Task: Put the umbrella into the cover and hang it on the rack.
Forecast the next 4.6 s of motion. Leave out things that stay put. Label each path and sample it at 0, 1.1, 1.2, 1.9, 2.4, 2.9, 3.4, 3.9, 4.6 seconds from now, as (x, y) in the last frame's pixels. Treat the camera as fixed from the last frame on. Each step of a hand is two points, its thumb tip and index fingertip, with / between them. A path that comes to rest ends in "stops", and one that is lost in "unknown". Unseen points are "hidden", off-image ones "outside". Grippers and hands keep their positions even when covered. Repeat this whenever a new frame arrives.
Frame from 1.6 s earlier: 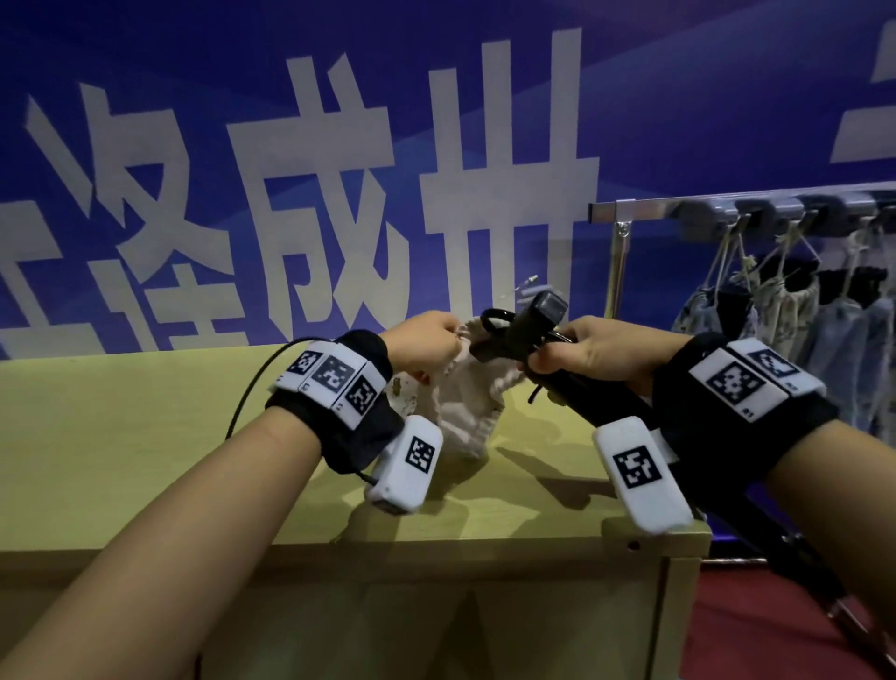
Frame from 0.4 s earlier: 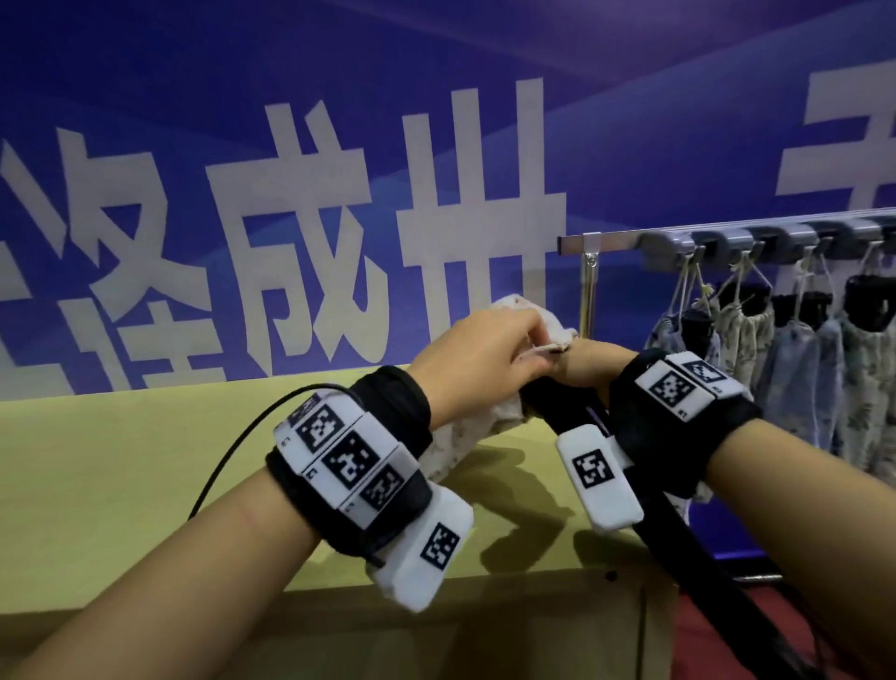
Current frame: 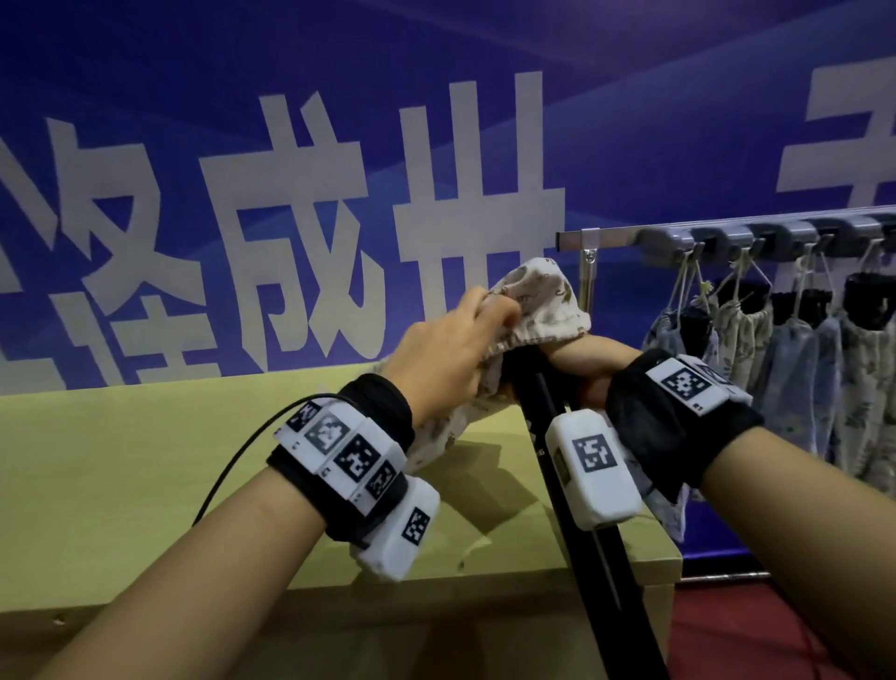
black umbrella-like pump: (567, 470) (471, 411) (463, 391) (445, 417) (472, 411) (513, 379) (530, 359) (519, 354) (512, 338)
cream cartoon-print drawstring cover: (490, 365) (382, 351) (367, 351) (210, 422) (337, 366) (392, 332) (400, 315) (376, 321) (393, 327)
left hand: (475, 363)/(510, 305) (407, 323)/(405, 303) (387, 318)/(385, 298) (368, 316)/(391, 296) (444, 344)/(436, 355) (445, 374)/(436, 393) (337, 315)/(339, 309) (280, 291)/(290, 300) (310, 356)/(317, 346)
right hand: (507, 345)/(497, 353) (494, 390)/(480, 408) (496, 416)/(487, 439) (505, 435)/(497, 455) (523, 428)/(514, 448) (560, 395)/(537, 415) (622, 394)/(546, 398) (622, 383)/(553, 395) (588, 359)/(534, 382)

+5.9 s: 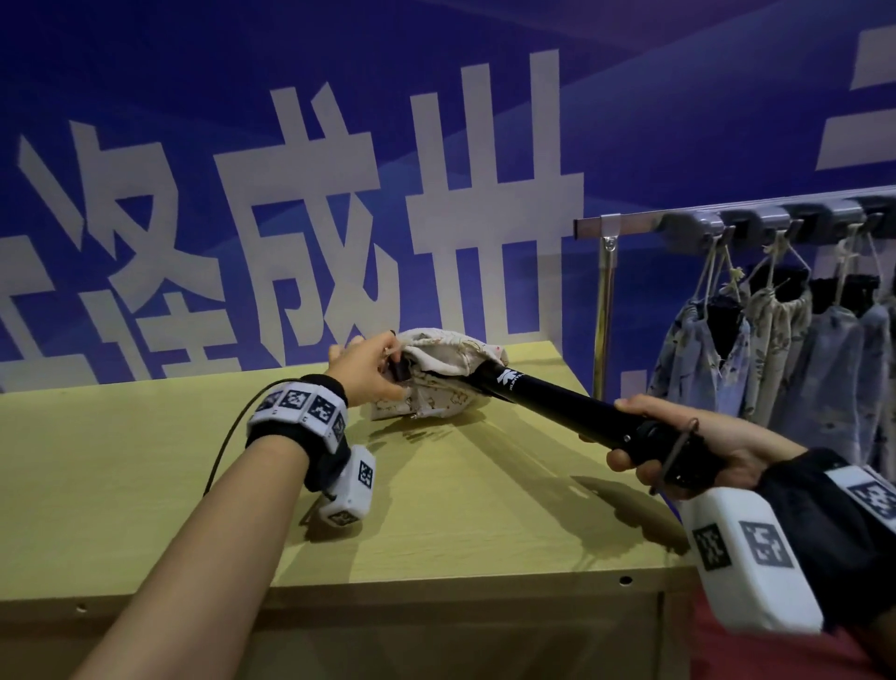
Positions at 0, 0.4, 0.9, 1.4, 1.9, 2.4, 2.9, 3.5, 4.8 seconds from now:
black umbrella-like pump: (539, 395) (534, 433) (536, 430) (527, 429) (588, 420) (559, 414) (568, 416) (469, 402) (531, 405)
cream cartoon-print drawstring cover: (437, 373) (431, 396) (419, 388) (417, 389) (396, 403) (404, 398) (407, 399) (393, 397) (410, 402)
left hand: (406, 386)/(396, 364) (391, 410)/(383, 393) (387, 435)/(377, 417) (395, 419)/(388, 418) (381, 364)/(387, 382) (393, 391)/(396, 385) (400, 373)/(409, 384) (366, 368)/(371, 381) (393, 417)/(399, 431)
right hand: (648, 424)/(578, 437) (591, 472)/(573, 491) (603, 446)/(604, 447) (449, 424)/(454, 427) (410, 400)/(398, 394) (402, 372)/(408, 385) (406, 374)/(408, 356) (427, 372)/(428, 363) (433, 407)/(412, 404)

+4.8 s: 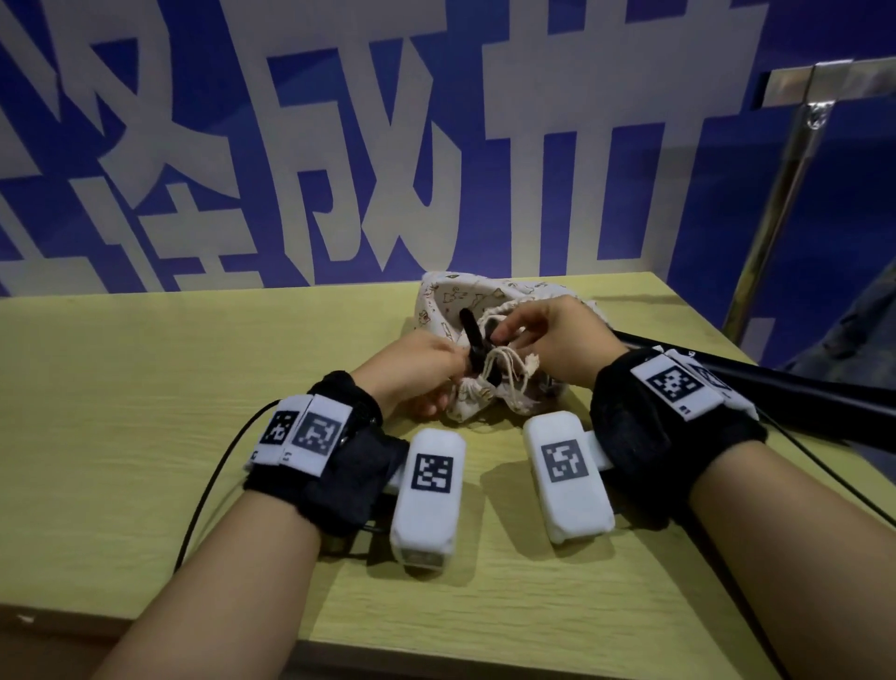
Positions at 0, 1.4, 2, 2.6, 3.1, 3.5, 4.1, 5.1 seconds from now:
black umbrella-like pump: (686, 362) (682, 371) (858, 362) outside outside hidden outside outside
cream cartoon-print drawstring cover: (490, 344) (519, 324) (636, 133) (609, 52) (875, 79) outside outside outside
left hand: (466, 363)/(475, 382) (488, 321)/(485, 331) (722, 362)/(713, 328) (789, 192)/(803, 167) outside outside outside outside
right hand: (522, 351)/(493, 346) (733, 423)/(732, 380) (790, 315)/(789, 357) outside outside unknown

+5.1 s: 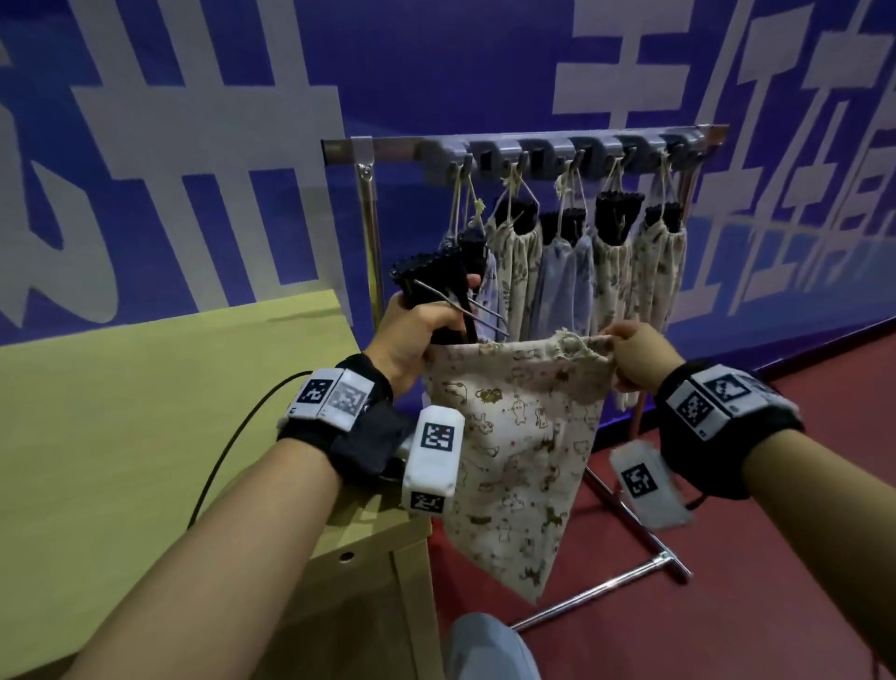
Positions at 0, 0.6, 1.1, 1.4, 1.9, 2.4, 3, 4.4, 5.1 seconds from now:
black umbrella-like pump: (445, 308) (438, 355) (467, 381) (468, 380) (457, 378) (495, 349) (522, 398) (549, 401) (498, 402)
cream cartoon-print drawstring cover: (515, 442) (502, 459) (494, 446) (503, 411) (497, 469) (523, 472) (527, 465) (497, 448) (499, 502)
left hand: (464, 322)/(482, 292) (450, 310)/(458, 303) (481, 360)/(483, 349) (484, 360)/(487, 349) (482, 346)/(465, 349) (468, 398)/(467, 400) (454, 327)/(452, 337) (454, 335)/(459, 329) (447, 374)/(474, 355)
right hand: (613, 341)/(591, 342) (567, 370)/(545, 380) (533, 332)/(500, 320) (528, 317)/(493, 298) (456, 286)/(455, 303) (477, 278)/(508, 299) (521, 333)/(530, 332) (565, 402)/(561, 407) (531, 356)/(514, 329)

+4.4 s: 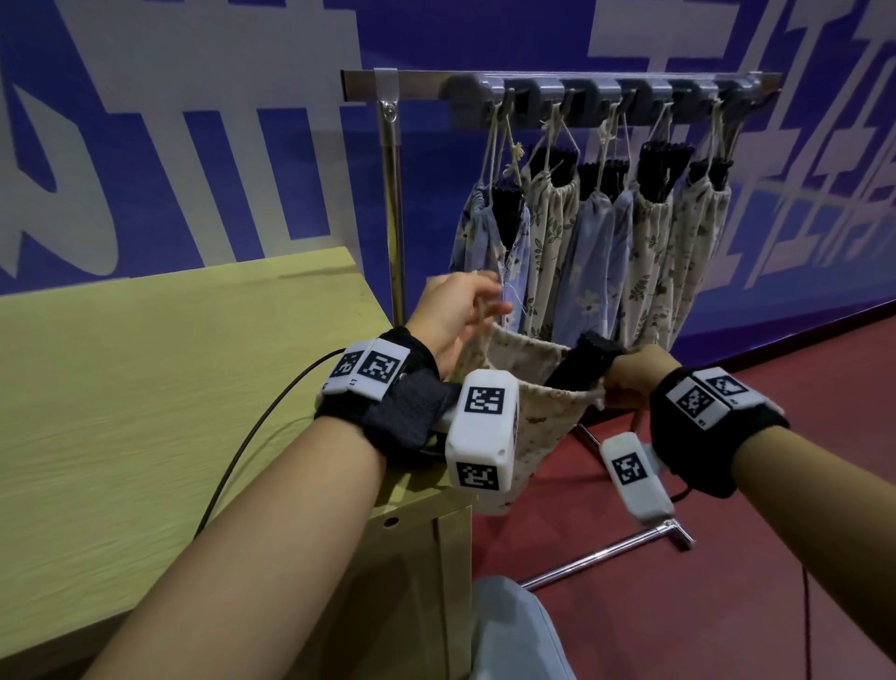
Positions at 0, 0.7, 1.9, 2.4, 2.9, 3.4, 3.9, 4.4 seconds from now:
black umbrella-like pump: (581, 367) (536, 365) (510, 345) (519, 368) (503, 356) (492, 358) (502, 353) (545, 267)
cream cartoon-print drawstring cover: (529, 414) (536, 469) (524, 461) (530, 487) (513, 441) (520, 463) (513, 455) (541, 374)
left hand: (492, 292)/(498, 285) (482, 334)/(513, 314) (475, 268)/(491, 286) (471, 288)/(487, 292) (475, 279)/(487, 296) (485, 292)/(503, 314) (505, 267)/(516, 280) (558, 174)/(558, 185)
right hand: (598, 369)/(594, 374) (572, 318)/(555, 287) (566, 249)/(567, 291) (564, 273)/(550, 298) (539, 281)/(540, 297) (497, 275)/(508, 282) (507, 286)/(507, 305) (563, 194)/(554, 217)

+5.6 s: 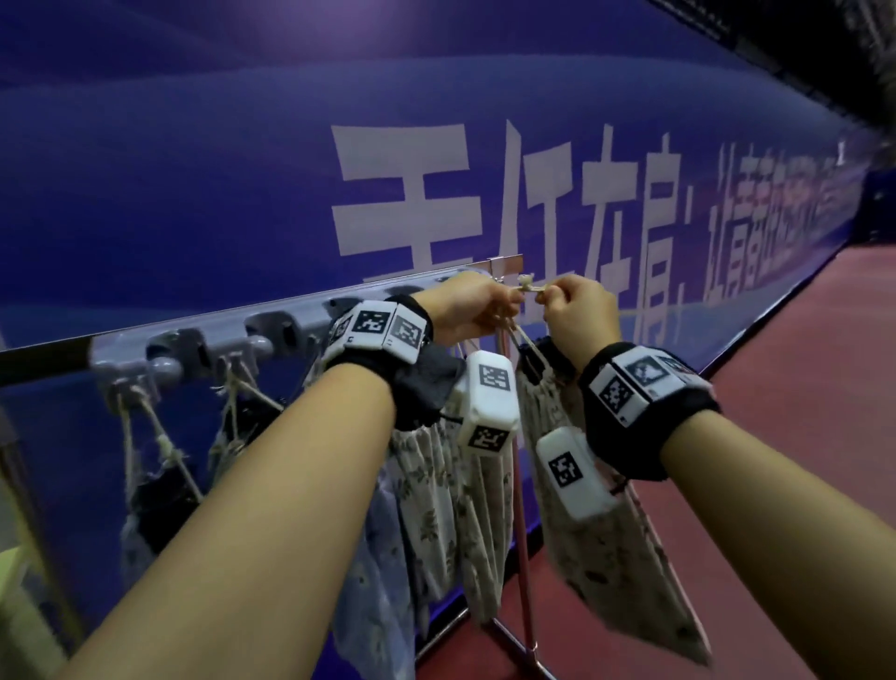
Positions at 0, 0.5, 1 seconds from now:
black umbrella-like pump: (540, 365) (499, 343) (503, 360)
cream cartoon-print drawstring cover: (605, 526) (538, 455) (526, 462)
left hand: (513, 305)/(525, 302) (502, 299)/(505, 295) (482, 319)/(494, 308)
right hand: (554, 286)/(536, 296) (513, 291)/(501, 297) (544, 353)/(525, 352)

